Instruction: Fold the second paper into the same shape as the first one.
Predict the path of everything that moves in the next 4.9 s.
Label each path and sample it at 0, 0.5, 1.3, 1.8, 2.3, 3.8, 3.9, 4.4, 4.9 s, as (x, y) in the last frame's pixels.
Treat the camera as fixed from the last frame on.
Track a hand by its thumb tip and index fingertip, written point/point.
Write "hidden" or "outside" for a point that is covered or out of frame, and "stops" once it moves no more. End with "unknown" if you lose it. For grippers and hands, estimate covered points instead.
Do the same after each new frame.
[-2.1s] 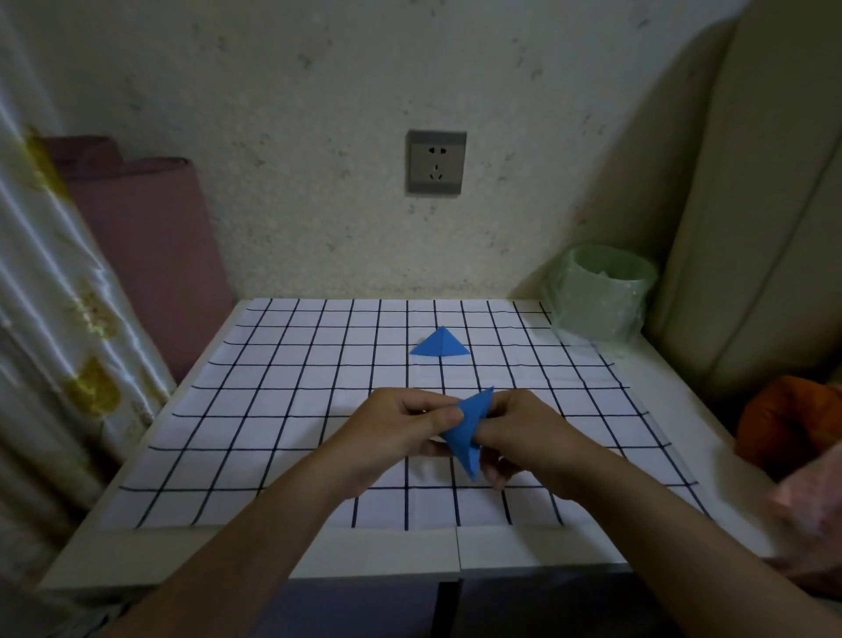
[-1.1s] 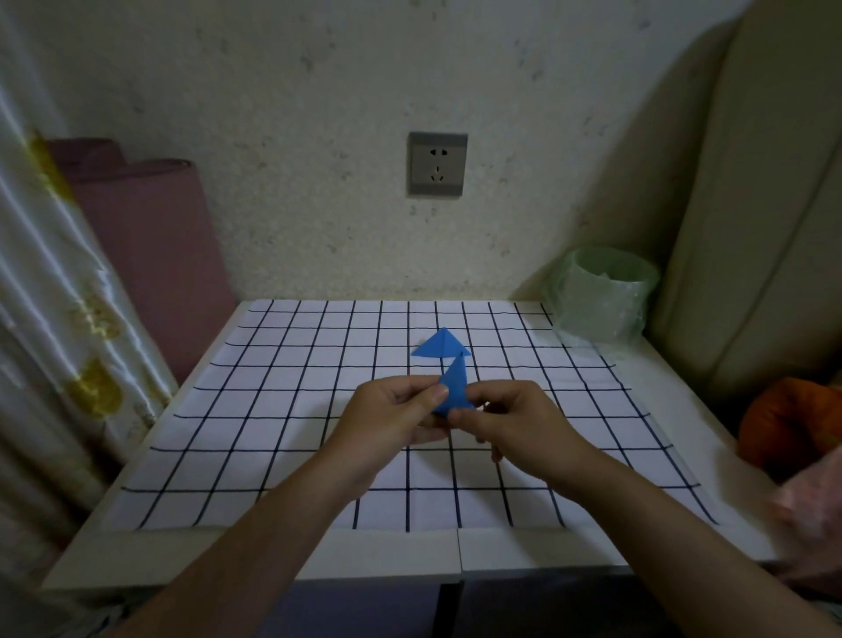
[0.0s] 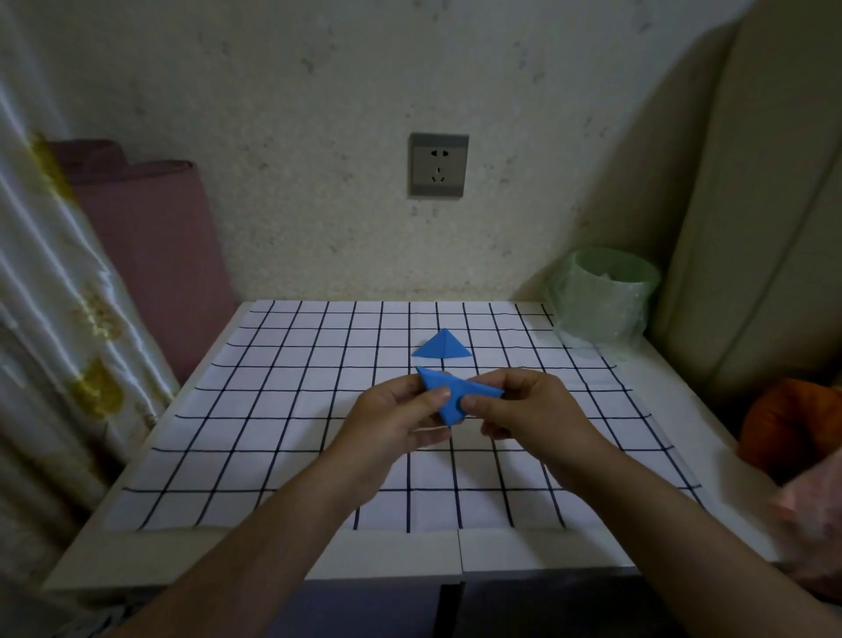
blue folded paper triangle: (455, 393) (450, 398) (446, 408) (452, 431) (445, 445) (434, 453) stops
left hand: (444, 390)/(452, 378) (441, 381)/(448, 373) (438, 376)/(444, 387) (430, 440)/(442, 426) (445, 490)/(460, 446) (419, 482)/(426, 466) (412, 480)/(419, 472) (418, 471)/(419, 467) (421, 475)/(423, 470)
right hand: (462, 402)/(462, 393) (466, 385)/(459, 393) (468, 384)/(458, 396) (470, 437)/(461, 431) (472, 477)/(455, 457) (456, 472)/(438, 466) (453, 470)/(437, 469) (454, 467)/(439, 461) (448, 465)/(423, 445)

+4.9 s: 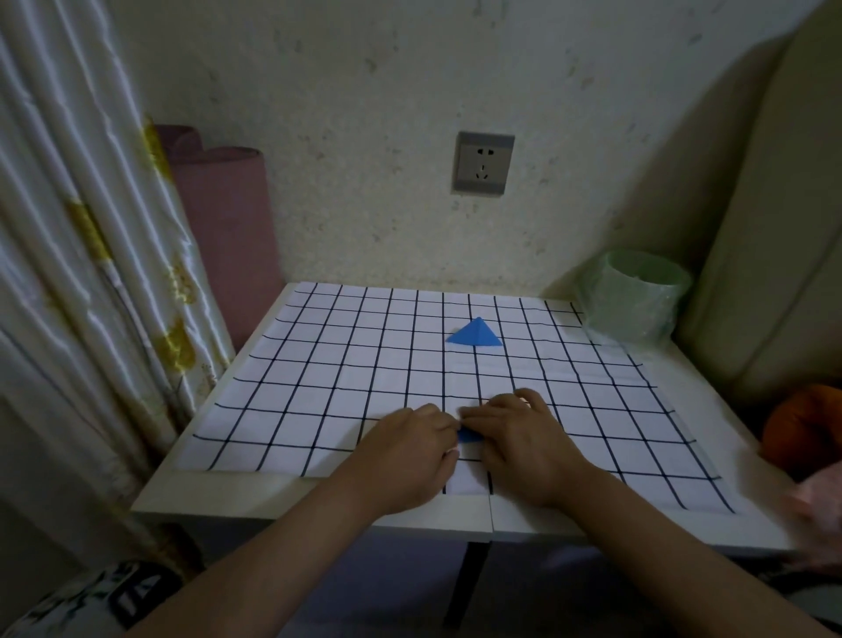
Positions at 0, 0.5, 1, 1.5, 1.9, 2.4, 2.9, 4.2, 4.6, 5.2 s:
blue folded paper triangle: (467, 431) (476, 426) (475, 429) (482, 428) (485, 427) (478, 412) (478, 417) (487, 415) (498, 408) (498, 415)
left hand: (458, 443)/(458, 441) (467, 433)/(461, 435) (465, 422)/(481, 409) (467, 424)/(478, 415) (484, 426)/(485, 403) (477, 389)/(476, 405) (482, 390)/(487, 397) (480, 385)/(485, 394) (468, 396)/(479, 406) (479, 418)/(488, 380)
right hand: (481, 438)/(457, 421) (498, 419)/(471, 393) (492, 420)/(478, 415) (503, 431)/(502, 438) (515, 427)/(508, 430) (498, 401)/(493, 410) (491, 396)/(493, 408) (487, 379)/(483, 393) (501, 378)/(496, 387) (497, 393)/(499, 404)

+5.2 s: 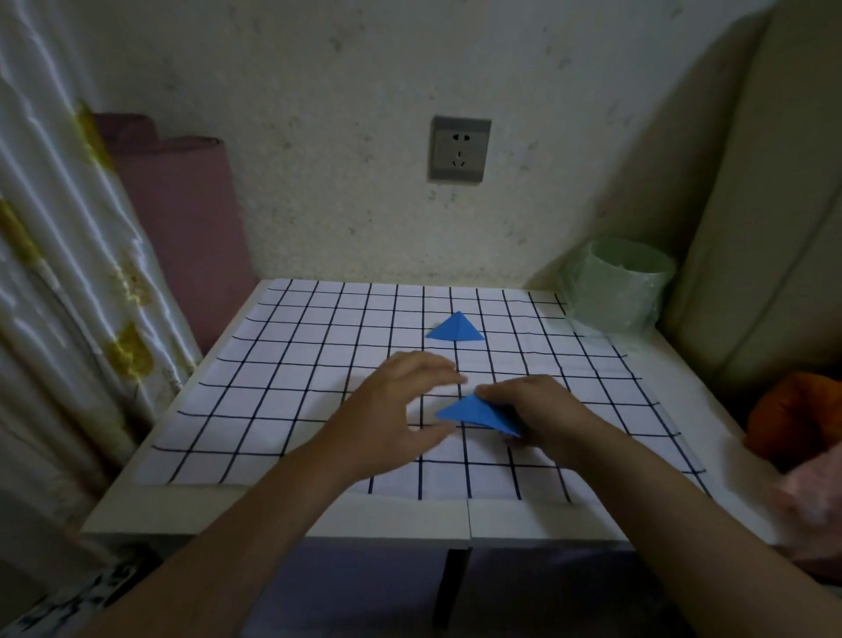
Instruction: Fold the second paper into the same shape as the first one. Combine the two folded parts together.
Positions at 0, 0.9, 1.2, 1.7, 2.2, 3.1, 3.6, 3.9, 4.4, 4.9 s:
blue folded paper triangle: (476, 414) (458, 415) (457, 415) (464, 437) (456, 410) (461, 442) (475, 442) (462, 443) stops
left hand: (454, 420)/(463, 379) (445, 410)/(453, 399) (436, 397)/(442, 396) (452, 409)/(457, 410) (433, 394)/(442, 395) (459, 461)/(467, 450) (461, 465)/(479, 449) (464, 473)/(478, 453) (431, 489)/(441, 482) (454, 461)/(434, 405)
right hand: (475, 391)/(477, 403) (460, 412)/(460, 414) (464, 404)/(463, 411) (456, 414)/(462, 420) (472, 408)/(467, 408) (485, 467)/(465, 459) (504, 444)/(495, 444) (490, 475)/(467, 455) (483, 465)/(469, 458) (472, 450)/(467, 448)

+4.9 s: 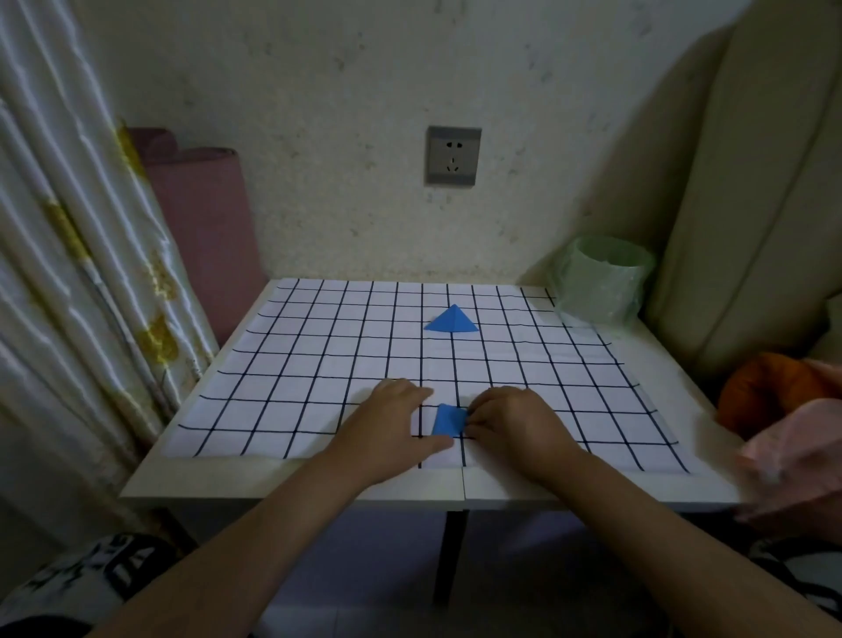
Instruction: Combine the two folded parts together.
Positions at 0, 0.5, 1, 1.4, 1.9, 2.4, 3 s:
blue folded paper triangle: (451, 421) (447, 416) (450, 414) (451, 389) (448, 387) (456, 350) (452, 344)
left hand: (450, 433)/(432, 386) (442, 426)/(432, 384) (441, 422)/(438, 389) (436, 366)/(442, 355) (440, 392)/(440, 372) (449, 348)/(442, 346) (435, 344)/(436, 340)
right hand: (466, 425)/(462, 424) (465, 421)/(459, 412) (463, 426)/(458, 396) (468, 373)/(461, 371) (458, 399)/(463, 387) (465, 358)/(470, 342) (464, 345)/(468, 338)

